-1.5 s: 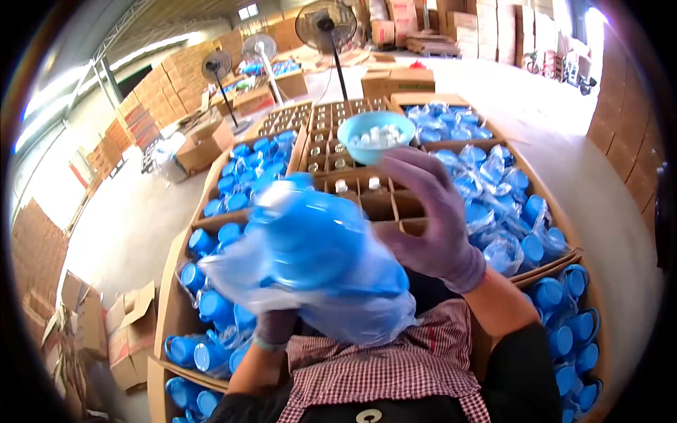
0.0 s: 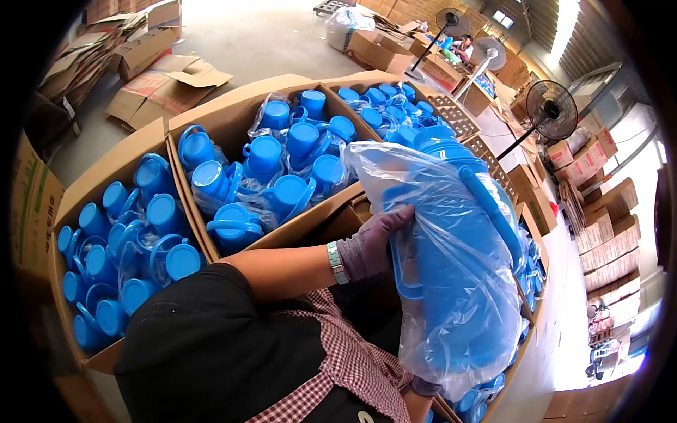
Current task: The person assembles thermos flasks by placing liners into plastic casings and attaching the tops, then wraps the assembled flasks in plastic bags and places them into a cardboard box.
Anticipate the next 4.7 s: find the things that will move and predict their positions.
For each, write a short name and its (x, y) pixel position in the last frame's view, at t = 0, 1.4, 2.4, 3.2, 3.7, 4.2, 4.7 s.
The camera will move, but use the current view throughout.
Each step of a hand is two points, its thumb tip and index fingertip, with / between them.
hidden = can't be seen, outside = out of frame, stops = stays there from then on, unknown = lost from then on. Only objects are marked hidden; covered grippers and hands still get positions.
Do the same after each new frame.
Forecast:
blue thermos flask in plastic wrap: (455, 259) (428, 250) (293, 298) (352, 256) (201, 81) (248, 117) (266, 113)
left hand: (409, 205)/(427, 211) (393, 225)/(410, 227) (266, 275)/(297, 272) (296, 257)/(322, 232) (200, 125)/(214, 113) (235, 136)/(234, 137) (232, 142)/(225, 141)
right hand: (424, 328)/(446, 317) (402, 309)/(406, 300) (262, 220)/(245, 204) (293, 140)/(295, 146) (451, 216)/(446, 199) (423, 256)/(418, 245) (432, 282)/(430, 272)

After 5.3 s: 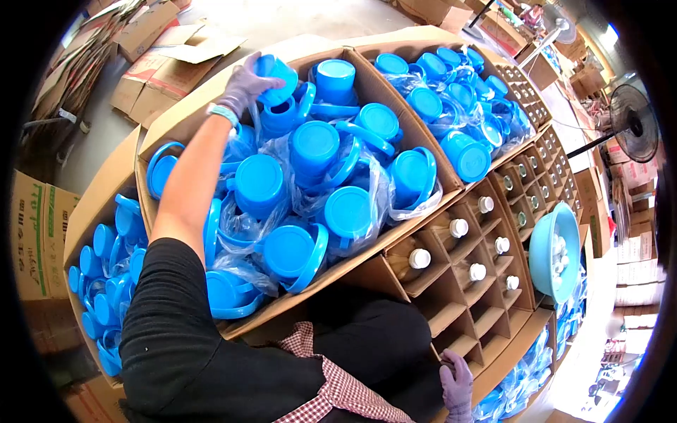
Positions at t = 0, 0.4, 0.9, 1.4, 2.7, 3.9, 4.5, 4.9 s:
blue thermos casing with handle: (281, 118) (281, 118) (281, 118) (281, 118) hidden (416, 399) (428, 402) (435, 381)
blue thermos shoulder top: (279, 109) (279, 109) (279, 109) (279, 109) hidden (490, 409) (503, 399) (504, 369)
blue cup lid: (275, 79) (232, 132) (262, 152) (226, 129) hidden (230, 133) stops
clear plastic bag: hidden hidden hidden hidden hidden outside outside (459, 422)
left hand: (282, 84)/(258, 53) (207, 128)/(216, 114) (266, 141)/(247, 133) (236, 148)/(221, 120) unknown
right hand: (442, 369)/(446, 354) (435, 370)/(438, 355) (431, 363)/(435, 349) (430, 362)/(435, 346) (415, 412)/(457, 392) outside (464, 419)/(495, 410) (488, 384)/(486, 372)

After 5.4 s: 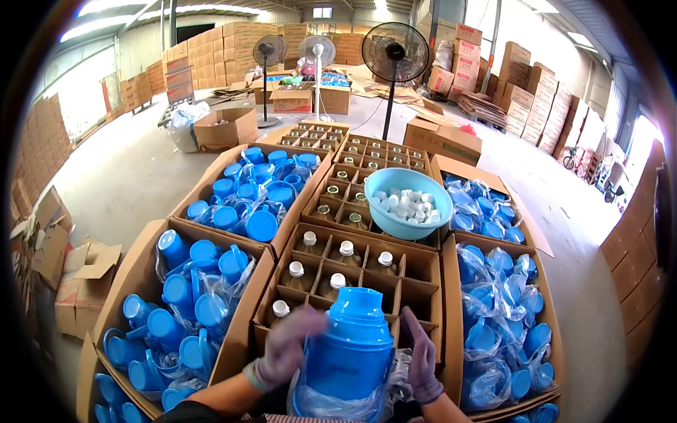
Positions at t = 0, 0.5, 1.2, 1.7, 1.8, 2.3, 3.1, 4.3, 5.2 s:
blue thermos shoulder top: (357, 317) (355, 315) (357, 314) (353, 304) (349, 287) (268, 283) (267, 311) (363, 312) (358, 311)
silver glass liner with white stopper: (335, 287) (335, 287) (335, 287) (336, 285) (336, 285) (337, 283) (365, 278) hidden hidden
left hand: (299, 349)/(324, 324) (297, 397)/(338, 380) (294, 324)/(316, 307) (343, 286)/(362, 285) (336, 267)/(354, 258) (233, 273)/(266, 261) (238, 238)/(273, 235) (354, 303)/(364, 296) (350, 314)/(365, 320)
right hand: (425, 336)/(407, 312) (396, 328)/(381, 337) (410, 332)/(390, 315) (384, 309)/(376, 280) (392, 274)/(370, 252) (334, 284)/(341, 264) (373, 212)/(374, 184) (369, 298)/(373, 270) (322, 360)/(328, 318)

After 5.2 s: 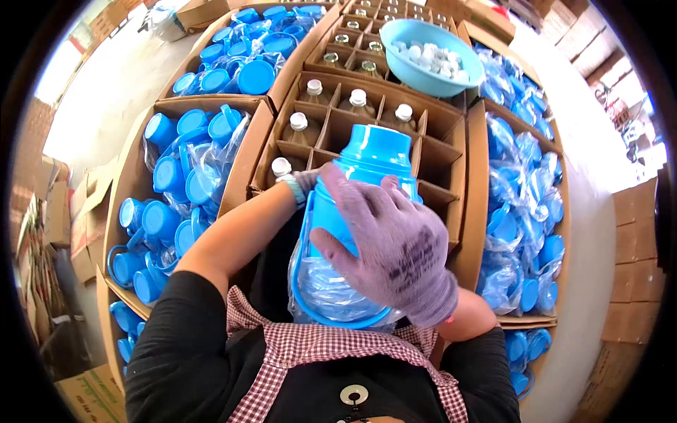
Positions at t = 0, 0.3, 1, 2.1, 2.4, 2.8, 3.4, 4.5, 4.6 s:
blue thermos casing with handle: (349, 254) (351, 287) (302, 374) (309, 385) (367, 341) (371, 328) (347, 347) (290, 217) (283, 218)
blue thermos shoulder top: (374, 164) (347, 281) outside outside (409, 328) (410, 314) outside (124, 192) (119, 197)
silver glass liner with white stopper: hidden (405, 173) hidden hidden hidden hidden (430, 361) hidden hidden
left hand: (363, 168)/(382, 179) (379, 198)/(405, 197) (248, 391)/(323, 305) outside/(295, 338) (335, 405)/(330, 303) (362, 396)/(346, 304) (288, 395)/(300, 300) (202, 262)/(188, 212) (189, 261)/(192, 214)
right hand: (323, 235)/(332, 168) (358, 320)/(270, 225) outside outside (430, 304)/(446, 249) (409, 296)/(438, 244) (340, 415)/(346, 382) (374, 348)/(378, 335) (377, 364)/(382, 348)

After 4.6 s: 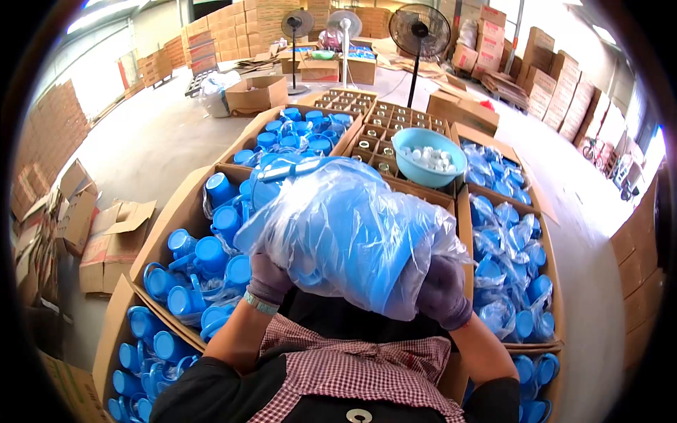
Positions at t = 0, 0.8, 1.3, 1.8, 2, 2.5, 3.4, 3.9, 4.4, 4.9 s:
blue thermos casing with handle: (344, 233) (357, 243) (333, 251) (381, 302) (395, 317) (396, 335) (323, 285) (329, 235) (323, 229) (286, 265)
blue thermos shoulder top: (275, 182) (281, 190) (276, 178) (396, 267) (425, 304) (465, 345) (389, 212) (399, 163) (345, 188) (270, 228)
silver glass liner with white stopper: hidden hidden hidden (404, 248) (440, 297) (485, 356) (333, 181) (352, 118) (316, 153) (255, 236)
clear plastic bag: (325, 255) (325, 255) (325, 255) (325, 255) (325, 255) (417, 283) (299, 203) (286, 168) (272, 221) (195, 218)
left hand: (289, 239)/(291, 220) (268, 236)/(295, 226) (255, 235)/(284, 223) (326, 289)/(348, 250) (341, 311)/(376, 269) (375, 262)/(374, 246) (199, 229)/(198, 223) (263, 235)/(289, 219) (262, 223)/(273, 170) (240, 210)/(193, 160)
right hand: (404, 287)/(406, 268) (402, 285)/(413, 267) (475, 285)/(471, 276) (439, 291)/(439, 251) (449, 336)/(451, 275) (445, 385)/(483, 312) (322, 237)/(323, 168) (332, 146)/(346, 119) (319, 190)/(278, 152) (292, 265)/(256, 187)

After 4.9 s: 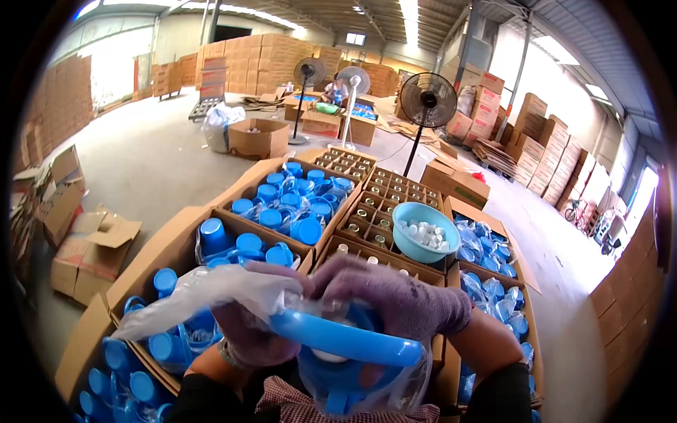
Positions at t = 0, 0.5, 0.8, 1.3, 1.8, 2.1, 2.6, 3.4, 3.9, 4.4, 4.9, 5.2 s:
blue thermos casing with handle: (354, 375) (331, 366) (326, 384) (183, 316) (143, 217) (175, 212) (183, 229) (195, 270) (201, 267) stops
blue thermos shoulder top: (341, 344) (307, 361) (237, 339) (160, 299) (91, 229) (162, 226) (167, 220) (193, 269) (202, 259) stops
silver glass liner with white stopper: (330, 353) (293, 363) hidden hidden hidden (163, 214) (160, 209) (190, 261) hidden hidden hidden (190, 263)
blue cup lid: (213, 235) (213, 235) (213, 235) (213, 235) (213, 235) (213, 235) (213, 235) (213, 235) (215, 231) (212, 233) (217, 229) (203, 215)
clear plastic bag: (217, 294) (344, 296) (277, 351) (192, 315) (120, 223) (155, 209) (177, 236) (178, 259) (174, 254) stops
left hand: (299, 318)/(255, 261) (273, 306)/(239, 253) (294, 383)/(295, 343) (132, 288)/(125, 274) (65, 215)/(60, 199) (125, 190)/(125, 183) (143, 196)/(145, 195) (179, 254)/(176, 252) (217, 221)/(207, 205) (217, 234)/(206, 227) (228, 235)/(213, 222) (203, 209)/(187, 206)
right hand: (361, 377)/(331, 305) (377, 396)/(378, 317) (311, 360)/(298, 340) (231, 225)/(233, 199) (200, 268)/(201, 269) (203, 258)/(209, 257) (212, 254)/(213, 244) (216, 264)/(219, 245) (299, 322)/(297, 302) (319, 321)/(318, 305) stops

